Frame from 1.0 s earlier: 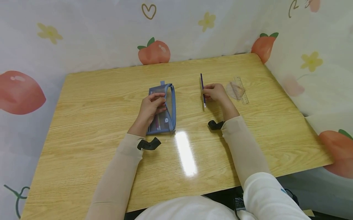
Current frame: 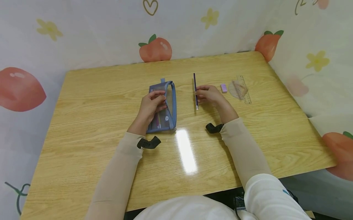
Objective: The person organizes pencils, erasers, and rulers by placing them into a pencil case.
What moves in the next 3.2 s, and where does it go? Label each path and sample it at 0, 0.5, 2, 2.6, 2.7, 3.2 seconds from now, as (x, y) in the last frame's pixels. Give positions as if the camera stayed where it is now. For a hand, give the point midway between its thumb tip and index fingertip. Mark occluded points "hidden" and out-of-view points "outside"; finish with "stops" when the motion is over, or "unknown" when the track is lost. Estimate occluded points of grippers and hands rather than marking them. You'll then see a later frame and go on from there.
dark blue pencil: (195, 92) (187, 96) (172, 102) hidden hidden hidden
right hand: (194, 91) (186, 95) (172, 103) (169, 104) (168, 104) (171, 101)

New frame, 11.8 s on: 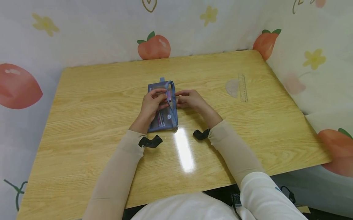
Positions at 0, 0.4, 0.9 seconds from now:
right hand: (175, 97) (173, 98) (188, 88)

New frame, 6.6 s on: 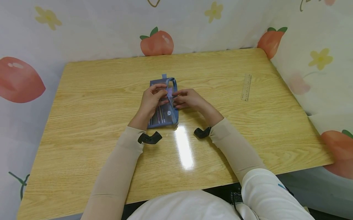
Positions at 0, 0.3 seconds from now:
right hand: (172, 96) (181, 89)

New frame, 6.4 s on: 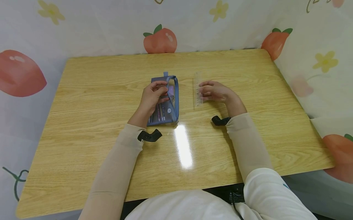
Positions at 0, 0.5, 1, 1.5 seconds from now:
clear straight ruler: (199, 89) (195, 91) (188, 94) (182, 97)
right hand: (199, 87) (196, 89) (189, 92) (184, 96)

